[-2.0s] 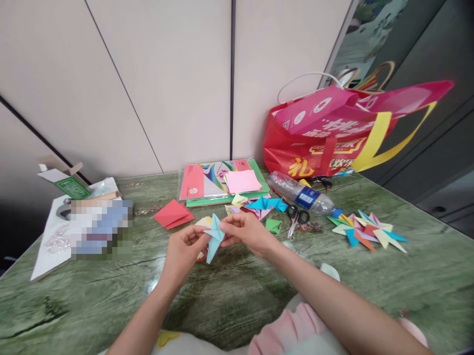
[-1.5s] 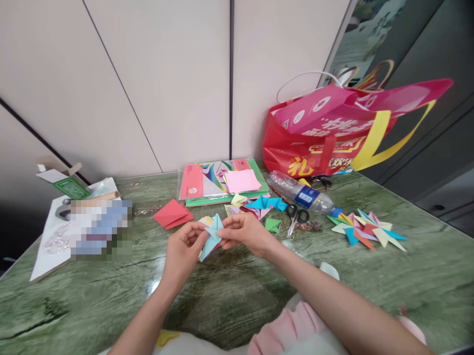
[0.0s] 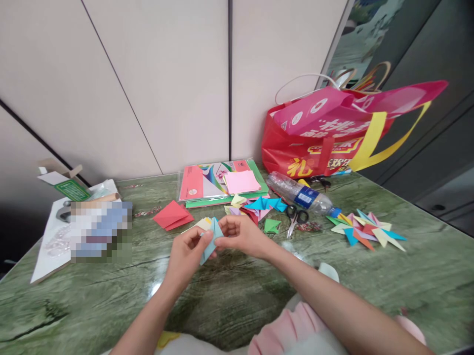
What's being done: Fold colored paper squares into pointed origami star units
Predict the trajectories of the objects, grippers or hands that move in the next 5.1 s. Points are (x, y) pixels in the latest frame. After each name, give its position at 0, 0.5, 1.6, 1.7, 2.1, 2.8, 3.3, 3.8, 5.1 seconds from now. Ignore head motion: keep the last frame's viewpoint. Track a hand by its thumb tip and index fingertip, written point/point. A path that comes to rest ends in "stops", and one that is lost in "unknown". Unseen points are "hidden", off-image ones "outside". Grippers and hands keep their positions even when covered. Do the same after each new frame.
light blue origami unit: (213, 240) (214, 250) (194, 233) (198, 235) (219, 210) stops
cream paper square: (201, 226) (201, 226) (201, 226) (201, 226) (204, 234) (209, 233) (210, 233) (209, 235) (205, 228)
left hand: (214, 232)/(213, 244) (220, 238)/(219, 240) (197, 223)/(194, 226) (201, 225)/(200, 228) (210, 240)/(205, 224) (208, 248)/(208, 229) (207, 248)/(208, 230) (205, 253)/(206, 227) (206, 240)/(211, 229)
right hand: (214, 248)/(217, 236) (213, 244)/(215, 232) (208, 252)/(211, 245) (207, 248)/(213, 250) (222, 221)/(227, 223) (225, 231)/(223, 233) (227, 234)/(222, 233) (225, 234)/(221, 232) (241, 215)/(238, 222)

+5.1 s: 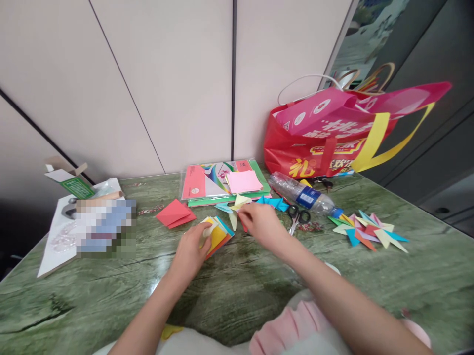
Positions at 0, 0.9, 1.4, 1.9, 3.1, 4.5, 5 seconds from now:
cream paper square: (208, 226) (208, 226) (205, 226) (212, 224) (192, 213) (173, 212) (185, 215)
pale yellow origami unit: (241, 201) (241, 201) (245, 193) (253, 192) (246, 204) stops
left hand: (208, 238)/(213, 227) (208, 233)/(213, 221) (211, 231)/(212, 219) (205, 219)/(207, 214) (185, 214)/(186, 208) (172, 212)/(168, 210) (183, 212)/(179, 207)
right hand: (243, 214)/(240, 221) (247, 223)/(246, 218) (255, 204)/(250, 206) (266, 199)/(263, 194) (264, 203)/(258, 202) (232, 232)/(225, 228) unknown

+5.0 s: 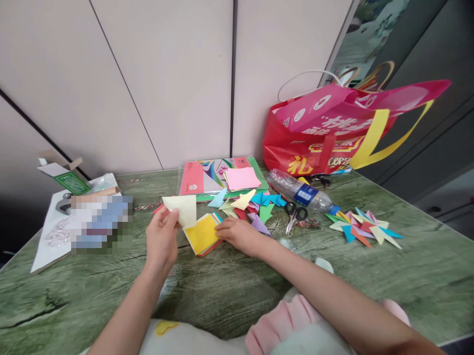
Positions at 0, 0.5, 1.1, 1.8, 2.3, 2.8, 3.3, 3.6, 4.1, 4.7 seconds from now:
cream paper square: (181, 210) (183, 209) (196, 213) (195, 212) (161, 198) (164, 217) stops
bright yellow paper square: (203, 236) (203, 235) (203, 235) (203, 235) (203, 235) (202, 235) (204, 197) (188, 225) (198, 229) (209, 229)
pale green origami unit: (227, 209) (226, 207) (232, 204) stops
left hand: (180, 208)/(176, 203) (182, 209)/(177, 203) (189, 213)/(191, 208) (193, 212)/(191, 204) (167, 209)/(166, 196) (200, 236)/(197, 216) (177, 203)/(182, 202) (183, 206)/(190, 202) (202, 221)/(203, 205) (195, 210)/(213, 214)

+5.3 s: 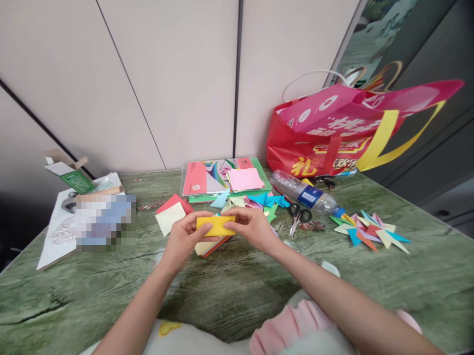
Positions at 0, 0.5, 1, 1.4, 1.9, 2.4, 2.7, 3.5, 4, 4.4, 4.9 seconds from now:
bright yellow paper square: (216, 226) (215, 225) (215, 226) (215, 226) (216, 225) (218, 228) (220, 227) (206, 214) (211, 221) (211, 220) (214, 225)
left hand: (214, 225)/(214, 215) (213, 223)/(212, 215) (212, 223)/(212, 215) (213, 223)/(212, 215) (212, 223)/(212, 216) (216, 225)/(217, 220) (217, 227)/(217, 221) (202, 216)/(201, 209) (208, 219)/(208, 213) (209, 218)/(207, 212) (212, 222)/(211, 215)
right hand: (224, 225)/(220, 216) (223, 225)/(221, 217) (223, 225)/(221, 218) (223, 224)/(220, 218) (224, 222)/(221, 217) (217, 235)/(219, 214) (218, 236)/(219, 214) (232, 220)/(232, 201) (224, 228)/(223, 211) (231, 220)/(231, 210) (226, 227)/(217, 222)

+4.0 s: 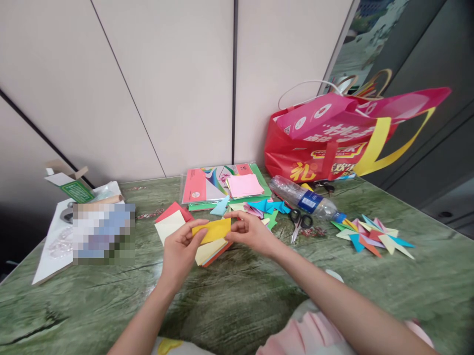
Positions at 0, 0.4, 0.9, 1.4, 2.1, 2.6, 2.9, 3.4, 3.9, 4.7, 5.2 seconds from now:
bright yellow paper square: (212, 231) (211, 230) (214, 234) (215, 232) (219, 226) (221, 226) (222, 223) (221, 225) (216, 231) (219, 228) (220, 228)
left hand: (209, 229)/(208, 222) (209, 227)/(208, 221) (213, 231)/(212, 223) (224, 242)/(219, 232) (215, 235)/(215, 232) (213, 234)/(211, 227) (207, 227)/(213, 227) (206, 223)/(220, 230) (216, 235)/(217, 227) (220, 238)/(224, 227) (220, 240)/(212, 227)
right hand: (225, 237)/(224, 219) (232, 229)/(232, 218) (226, 236)/(218, 231) (228, 233)/(219, 228) (233, 229)/(224, 224) (234, 227)/(226, 221) (235, 226)/(227, 214) (237, 227)/(228, 227) (232, 238)/(225, 238) (223, 234)/(224, 234) (223, 238)/(227, 234)

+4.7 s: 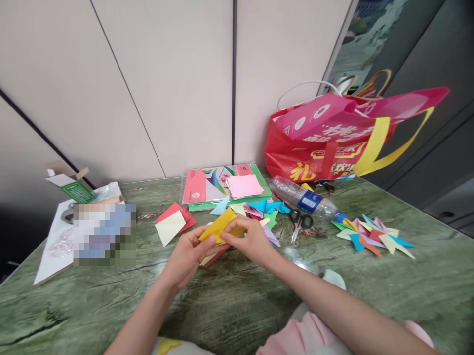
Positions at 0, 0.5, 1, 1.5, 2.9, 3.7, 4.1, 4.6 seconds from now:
bright yellow paper square: (219, 228) (220, 229) (222, 227) (222, 227) (217, 226) (214, 222) (216, 229) (230, 257)
left hand: (220, 238)/(224, 227) (220, 240)/(212, 227) (222, 241)/(221, 229) (222, 240)/(222, 230) (223, 240)/(224, 237) (221, 235)/(223, 238) (222, 240)/(222, 240) (232, 265)/(230, 269)
right hand: (223, 234)/(224, 235) (223, 238)/(227, 234) (223, 237)/(224, 232) (222, 237)/(224, 230) (222, 241)/(225, 221) (228, 236)/(227, 212) (239, 216)/(239, 204) (222, 245)/(215, 241)

